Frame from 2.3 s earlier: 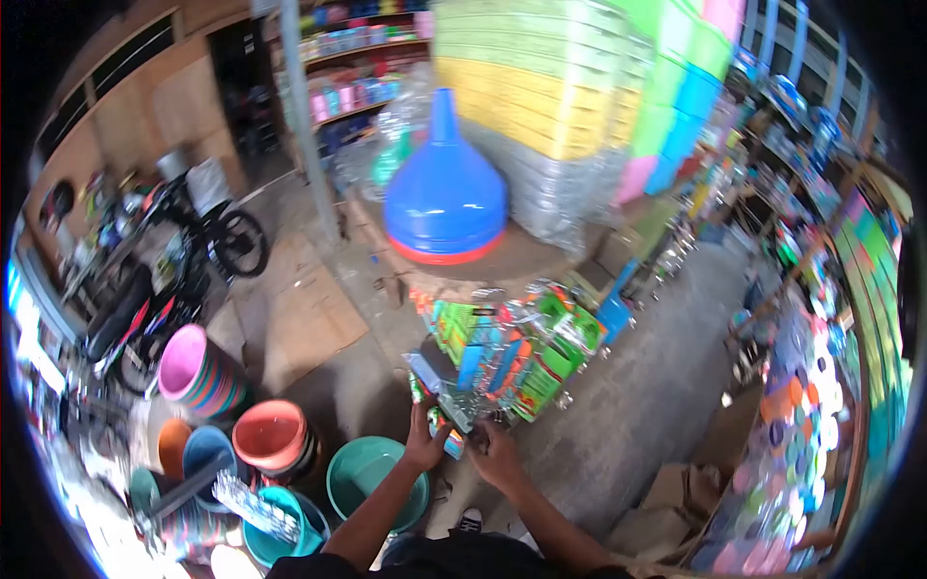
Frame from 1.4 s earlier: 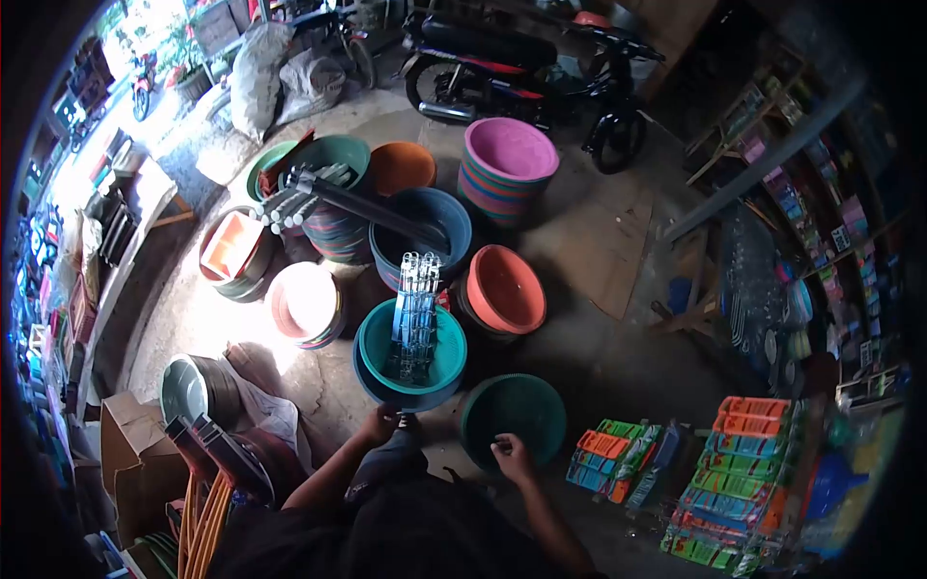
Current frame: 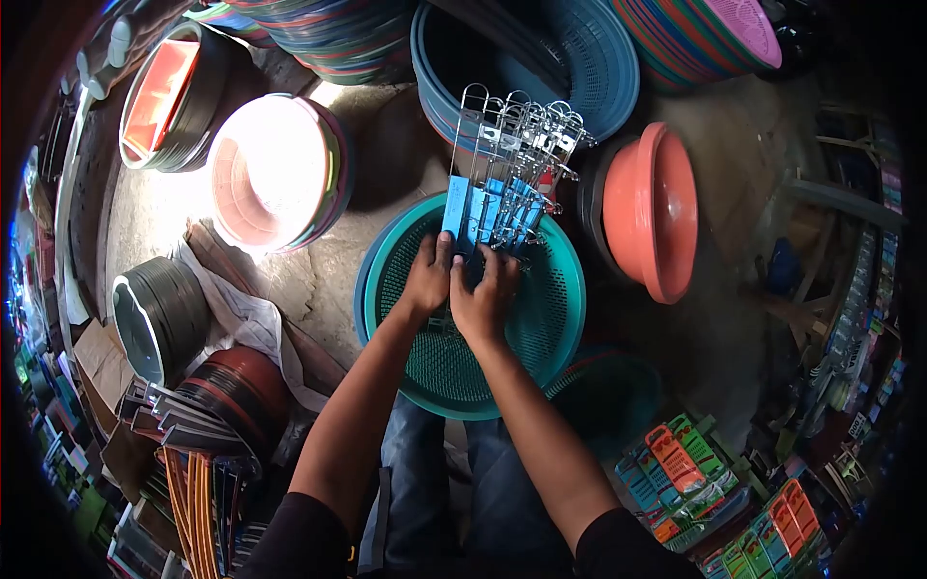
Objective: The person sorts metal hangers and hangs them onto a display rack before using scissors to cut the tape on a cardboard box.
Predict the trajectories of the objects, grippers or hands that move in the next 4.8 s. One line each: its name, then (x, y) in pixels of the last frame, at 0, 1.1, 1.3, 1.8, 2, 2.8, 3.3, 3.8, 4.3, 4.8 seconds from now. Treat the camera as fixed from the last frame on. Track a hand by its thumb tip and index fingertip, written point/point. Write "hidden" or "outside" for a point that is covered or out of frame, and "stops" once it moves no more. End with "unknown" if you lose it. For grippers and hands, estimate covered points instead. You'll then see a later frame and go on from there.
metal hook hanger with blue label: (477, 214) (558, 318) (624, 436) outside outside outside outside outside outside outside
metal hook hanger with blue label: (456, 210) (565, 388) (663, 544) outside outside outside outside outside outside outside
left hand: (445, 234)/(448, 243) (547, 491)/(557, 458) (591, 567)/(588, 540) outside outside outside outside outside outside outside
right hand: (457, 263)/(483, 249) (539, 513)/(613, 436) outside/(714, 569) outside outside outside outside stops

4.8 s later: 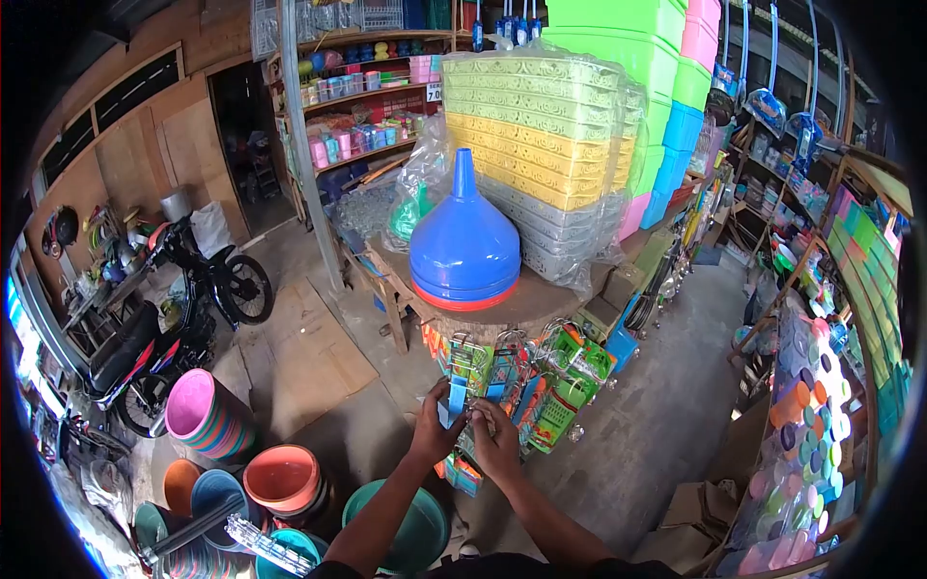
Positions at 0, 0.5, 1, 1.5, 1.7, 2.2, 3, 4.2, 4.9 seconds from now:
left hand: (469, 417)/(446, 387) (471, 420)/(455, 409) (472, 421)/(454, 404) (449, 451)/(428, 421) (418, 499)/(406, 478) outside/(315, 575) (283, 567)/(278, 568) (274, 559)/(273, 564) (269, 565)/(266, 564)
right hand: (476, 415)/(474, 403) (472, 422)/(477, 408) (472, 427)/(476, 411) (453, 459)/(453, 444) (418, 496)/(418, 484) (339, 562)/(334, 556) (291, 570)/(288, 563) stops

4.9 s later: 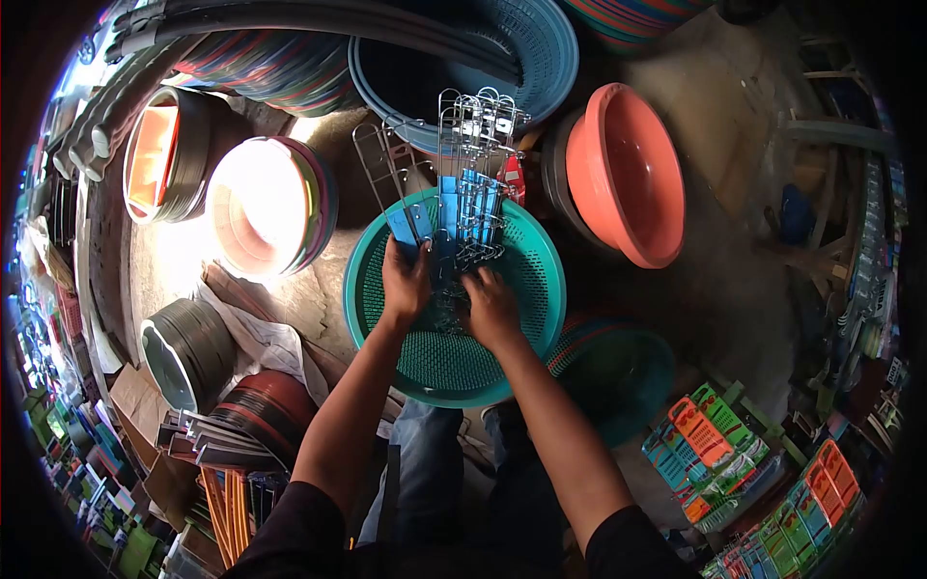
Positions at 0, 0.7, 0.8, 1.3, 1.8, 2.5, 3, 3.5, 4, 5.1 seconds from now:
metal hook hanger with blue label: (420, 220) (431, 212) (438, 209) (448, 225) (452, 225) (496, 246) (735, 486) outside outside outside
metal hook hanger with blue label: (401, 226) (411, 215) (417, 213) (440, 225) (443, 225) (477, 240) (707, 466) outside outside outside
bundle of metal hook hangers: (477, 203) (480, 212) (481, 213) (485, 212) (503, 209) (707, 442) stops
left hand: (426, 243)/(419, 230) (436, 233)/(431, 220) (442, 232)/(437, 220) (459, 267)/(455, 248) (460, 272)/(460, 248) (502, 303)/(506, 266) (670, 509)/(676, 486) outside outside outside
right hand: (461, 304)/(463, 279) (481, 294)/(473, 279) (482, 293)/(471, 279) (484, 295)/(481, 282) (495, 289)/(489, 276) (540, 295)/(515, 278) (685, 497)/(696, 474) outside outside outside/(767, 576)

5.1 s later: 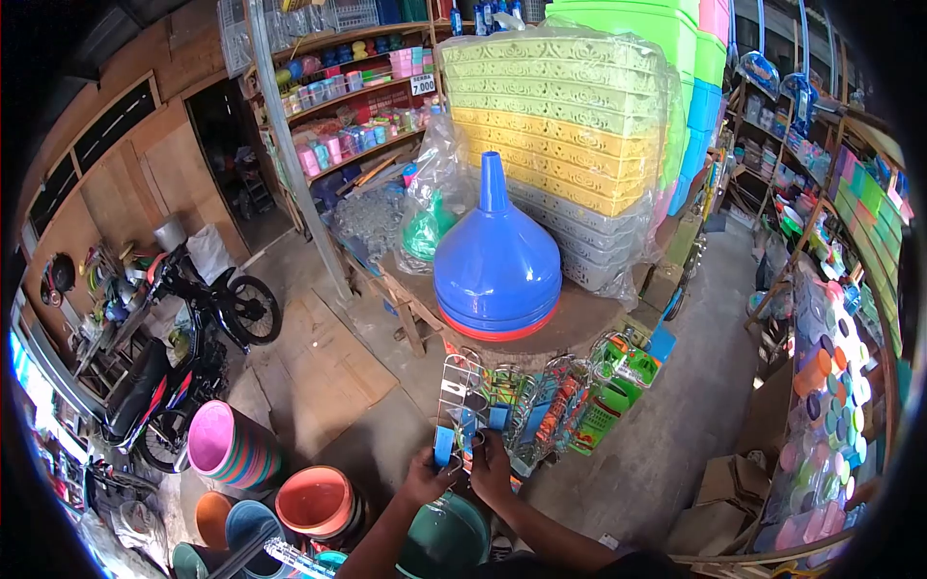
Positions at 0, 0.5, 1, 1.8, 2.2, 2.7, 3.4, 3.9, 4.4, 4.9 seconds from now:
metal hook hanger with blue label: (466, 431) (480, 420) (486, 423) (485, 413) (485, 413) (485, 413) (485, 413) (485, 413) hidden hidden
metal hook hanger with blue label: (445, 444) (454, 425) (469, 416) (473, 415) (470, 418) (474, 408) (476, 408) (476, 408) hidden hidden
bundle of metal hook hangers: (298, 559) (298, 559) (298, 559) (298, 559) (298, 559) (298, 559) (298, 559) (298, 559) (298, 559) (277, 569)
left hand: (461, 468)/(458, 454) (466, 444)/(455, 418) (477, 443)/(471, 418) (485, 441)/(481, 426) (485, 442)/(481, 427) (489, 434)/(474, 404) (434, 517)/(418, 502) outside outside outside
right hand: (475, 442)/(475, 436) (474, 446)/(471, 441) (481, 447)/(478, 439) (456, 465)/(470, 445) (468, 465)/(474, 452) (484, 469)/(489, 459) (440, 524)/(439, 516) (395, 575)/(393, 570) outside/(346, 576) outside

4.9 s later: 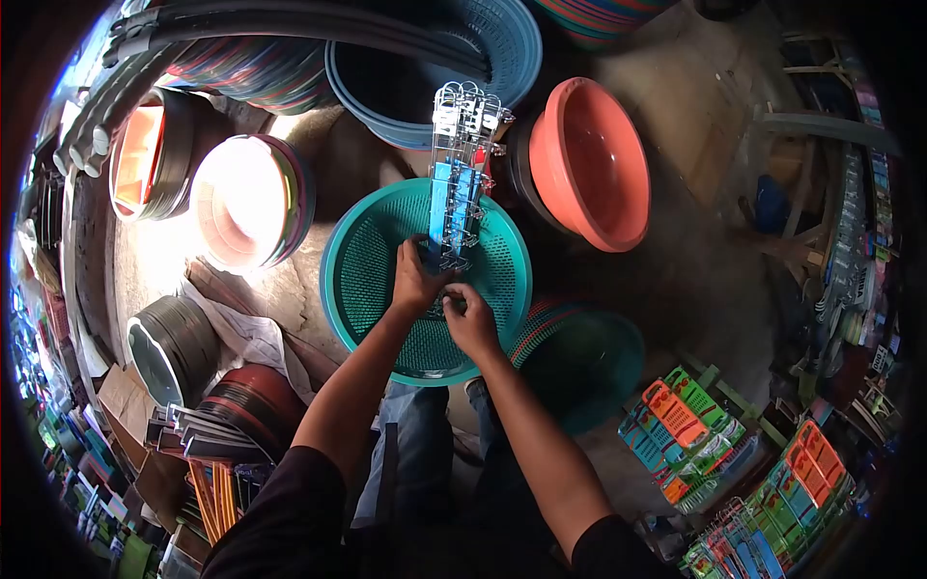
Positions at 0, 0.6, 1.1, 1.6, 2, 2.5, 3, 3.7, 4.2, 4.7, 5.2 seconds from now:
metal hook hanger with blue label: hidden hidden (430, 195) (397, 205) (392, 211) (373, 200) (398, 186) (439, 215) (610, 340) (736, 541) hidden
metal hook hanger with blue label: hidden (436, 204) (419, 213) (391, 222) (385, 221) (365, 204) (387, 192) (425, 216) (565, 321) (739, 487) (782, 529)
bundle of metal hook hangers: (456, 203) (461, 190) (460, 190) (449, 194) (445, 198) (437, 193) (441, 186) (466, 214) stops
left hand: (450, 276)/(424, 239) (446, 247)/(419, 228) (437, 245)/(418, 233) (409, 240)/(405, 239) (404, 241)/(397, 236) (396, 228)/(390, 219) (398, 218)/(408, 210) (451, 265)/(446, 246) (556, 386)/(569, 377) (693, 516)/(690, 513) (738, 565)/(754, 545)
right hand: (443, 300)/(447, 290) (444, 299)/(447, 290) (447, 298)/(450, 287) (443, 304)/(447, 293) (431, 302)/(432, 282) (438, 302)/(429, 284) (426, 309)/(435, 277) (439, 330)/(445, 314) (602, 366)/(611, 326) (730, 531)/(735, 507) outside/(795, 565)

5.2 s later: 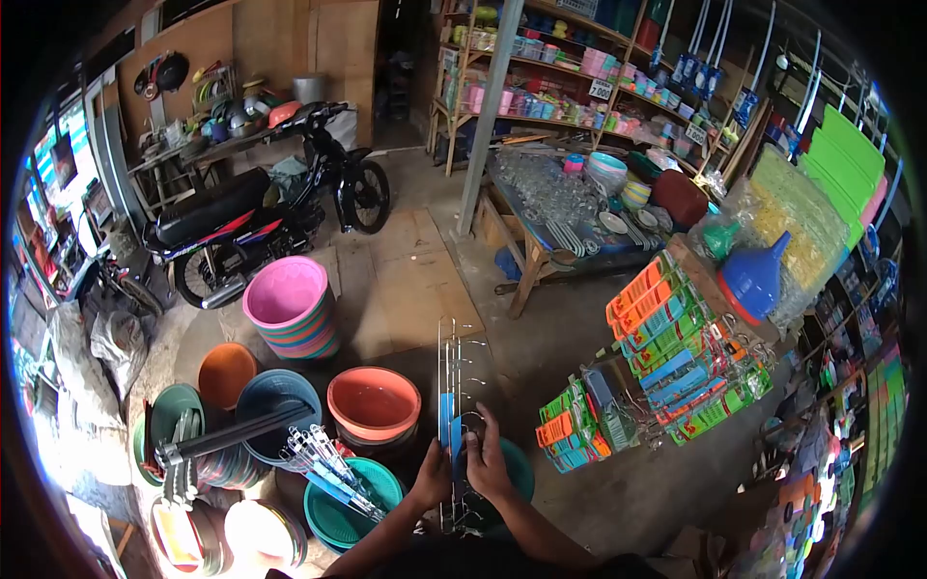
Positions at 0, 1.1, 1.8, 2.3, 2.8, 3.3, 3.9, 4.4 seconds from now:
metal hook hanger with blue label: (456, 437) (676, 397) (669, 359) (663, 348) (673, 338) stops
metal hook hanger with blue label: (446, 420) (575, 357) (585, 380) (582, 378) (614, 361) (652, 347) (657, 344) (664, 344)
left hand: (451, 449)/(453, 437) (591, 375)/(586, 369) (593, 398)/(592, 395) (585, 394)/(584, 396) (610, 376)/(606, 381) (633, 372)/(628, 377) (645, 368)/(645, 357) (656, 368)/(657, 342)
right hand: (470, 435)/(480, 408) (642, 409)/(650, 395) (644, 368)/(652, 363) (643, 354)/(654, 355) (648, 373)/(659, 369) (721, 304)/(721, 294) stops

